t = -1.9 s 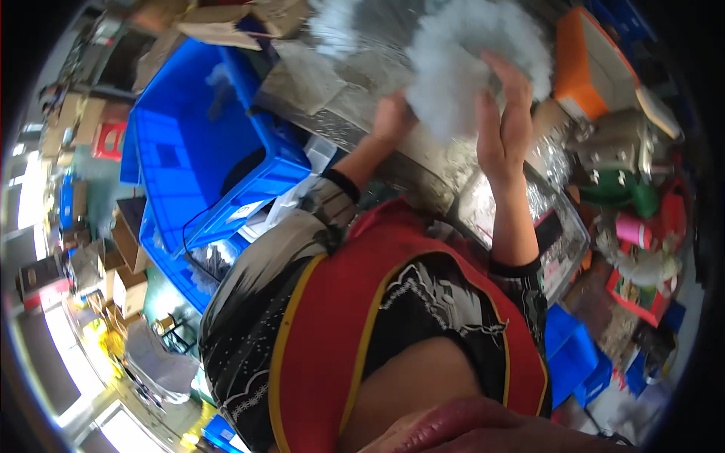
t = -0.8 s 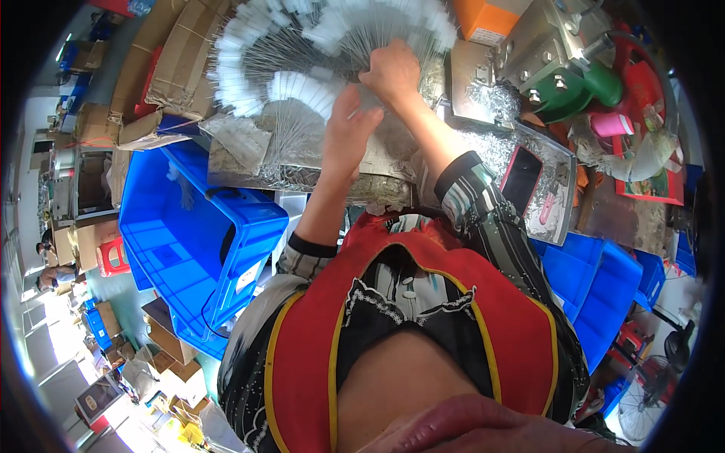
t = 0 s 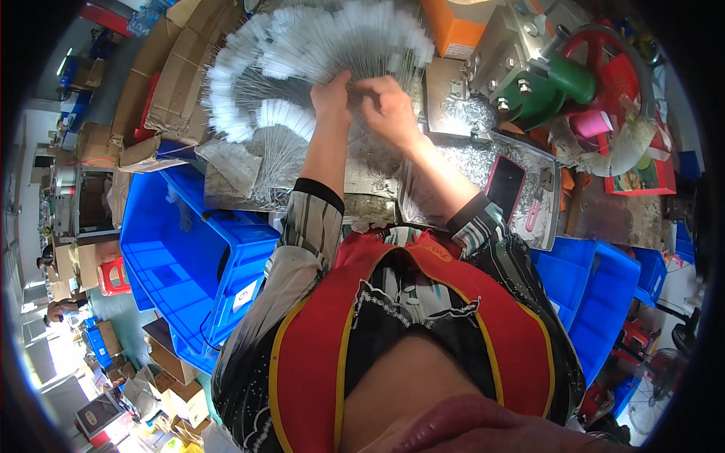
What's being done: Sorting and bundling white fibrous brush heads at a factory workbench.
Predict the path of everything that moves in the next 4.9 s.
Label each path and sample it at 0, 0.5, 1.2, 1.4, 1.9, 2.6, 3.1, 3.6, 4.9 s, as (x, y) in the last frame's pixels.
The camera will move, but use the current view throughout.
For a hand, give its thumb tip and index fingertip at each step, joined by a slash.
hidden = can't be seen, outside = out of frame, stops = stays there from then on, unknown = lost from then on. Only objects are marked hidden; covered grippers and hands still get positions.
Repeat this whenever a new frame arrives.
bundle of white wire-stemmed brushes: (346, 51) (342, 55) (328, 60) (329, 57) (311, 66) (306, 64) (301, 70) (288, 76) (264, 109)
left hand: (350, 74)/(339, 68) (351, 75)/(325, 75) (336, 67)/(322, 60) (351, 73)/(344, 66) (326, 66)/(324, 63) (329, 73)/(327, 68) (336, 75)/(337, 74) (340, 83)/(334, 74) (300, 101)/(293, 89)
right hand: (371, 100)/(365, 85) (365, 95)/(361, 83) (379, 79)/(377, 75) (368, 91)/(360, 81) (376, 80)/(370, 73) (358, 78)/(359, 77) (340, 96)/(346, 93) (350, 89)/(358, 89) (359, 94)/(360, 95)

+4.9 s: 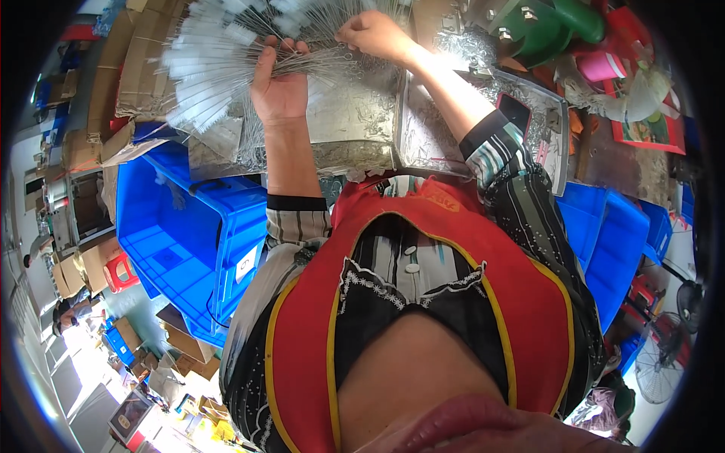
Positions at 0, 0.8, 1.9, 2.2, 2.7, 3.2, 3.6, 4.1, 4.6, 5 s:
bundle of white wire-stemmed brushes: (236, 66) (237, 66) (251, 64) (255, 54) (250, 55) (255, 51) (254, 49) (254, 47) (277, 37) (296, 53)
left hand: (274, 50)/(265, 40) (273, 52)/(272, 45) (293, 42)/(299, 37) (294, 34)/(296, 35) (278, 31)/(280, 33) (291, 25)/(294, 26) (301, 31)/(304, 30) (299, 21)/(306, 21) (319, 36)/(329, 34) (356, 53)/(352, 48)
right hand: (341, 37)/(342, 38) (364, 54)/(376, 62) (401, 106)/(392, 117) (400, 120)/(397, 134) (514, 211)/(516, 228) (488, 127)/(483, 133) (403, 111)/(400, 122) (454, 134)/(454, 150) (457, 122)/(449, 132) (379, 110)/(393, 115)

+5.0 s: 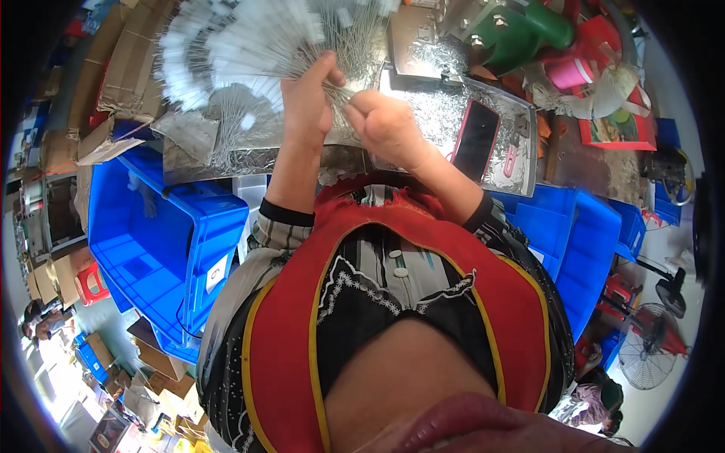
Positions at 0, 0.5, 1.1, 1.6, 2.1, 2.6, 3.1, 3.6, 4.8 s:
bundle of white wire-stemmed brushes: (278, 54) (309, 32) (336, 36) (339, 25) (337, 19) (301, 13) (286, 44) (309, 78) (321, 66)
left hand: (335, 58)/(331, 53) (344, 41)/(345, 36) (368, 50)/(367, 50) (357, 57)/(362, 51) (349, 54)/(354, 48) (333, 46)/(345, 40) (325, 47)/(331, 42) (357, 79)/(342, 58) (358, 96)/(355, 85)
right hand: (354, 112)/(366, 117) (411, 140)/(414, 148) (391, 98)/(400, 104) (305, 73)/(308, 70) (305, 71)/(309, 72) (297, 34)/(296, 29) (349, 66)/(352, 70) (333, 18)/outside (377, 80)/(395, 69)

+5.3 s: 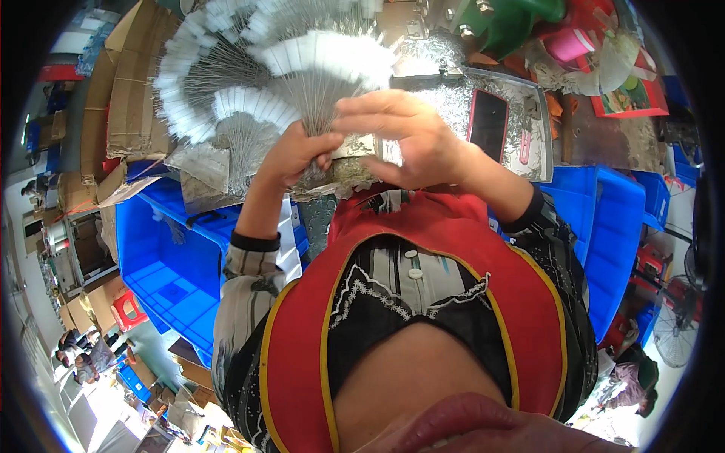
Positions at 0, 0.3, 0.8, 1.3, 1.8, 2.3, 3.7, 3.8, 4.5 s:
bundle of white wire-stemmed brushes: (321, 85) (331, 150) (320, 121) (316, 133) (367, 112) (380, 92) (381, 67) stops
red machine handwheel with wrapped rim: (580, 34) (580, 34) (580, 34) (580, 34) (580, 34) (580, 34) (595, 54) stops
left hand: (341, 135)/(342, 131) (334, 182)/(337, 180) (317, 134)/(307, 103) (282, 125)/(286, 115) (340, 88)/(347, 73) (360, 65)/(370, 51) (376, 37)/(386, 30) (375, 40)/(384, 33) (372, 41)/(380, 32)
right hand: (371, 152)/(354, 130) (353, 159)/(355, 148) (343, 138)/(356, 126) (347, 121)/(355, 94) (416, 58)/(400, 43) (528, 85)/(517, 82) (586, 67)/(582, 67) (578, 64)/(575, 68) (594, 59)/(592, 74)

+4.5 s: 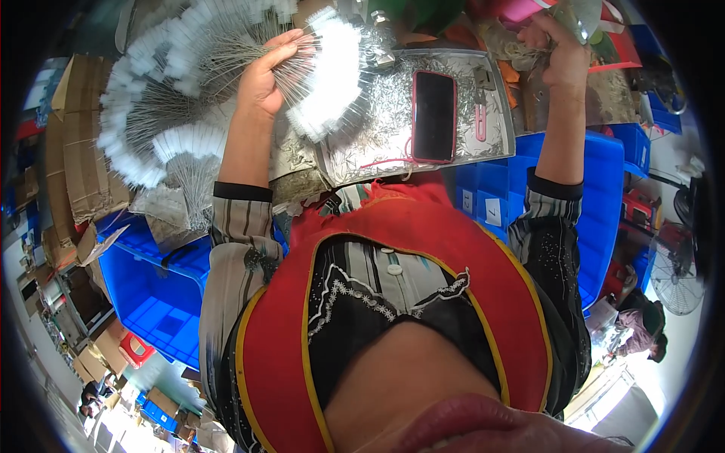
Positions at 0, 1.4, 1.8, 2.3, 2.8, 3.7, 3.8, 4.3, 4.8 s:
right hand: (547, 17)/(546, 35) (552, 8)/(549, 21) (550, 9)/(550, 21) (545, 9)/(550, 27) (548, 10)/(552, 26) (549, 11)/(549, 28) (548, 11)/(548, 29) (530, 22)/(529, 29) (545, 13)/(546, 22)

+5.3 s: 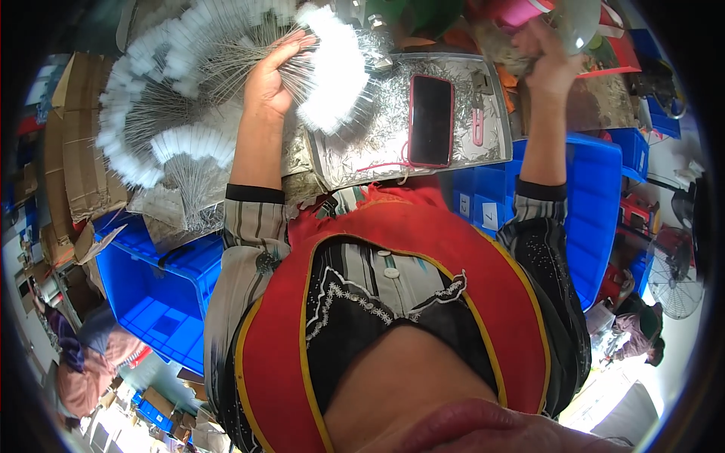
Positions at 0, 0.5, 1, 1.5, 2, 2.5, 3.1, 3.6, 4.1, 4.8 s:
red machine handwheel with wrapped rim: (542, 14) (548, 19) (549, 17) outside outside outside (548, 8) (545, 14) stops
right hand: (536, 26)/(534, 32) (550, 17)/(549, 35) (555, 25)/(553, 38) (551, 12)/(559, 32) (549, 17)/(555, 39) (543, 13)/(548, 29) (549, 15)/(553, 31) (541, 19)/(541, 29) (549, 15)/(550, 32) (552, 14)/(550, 32)

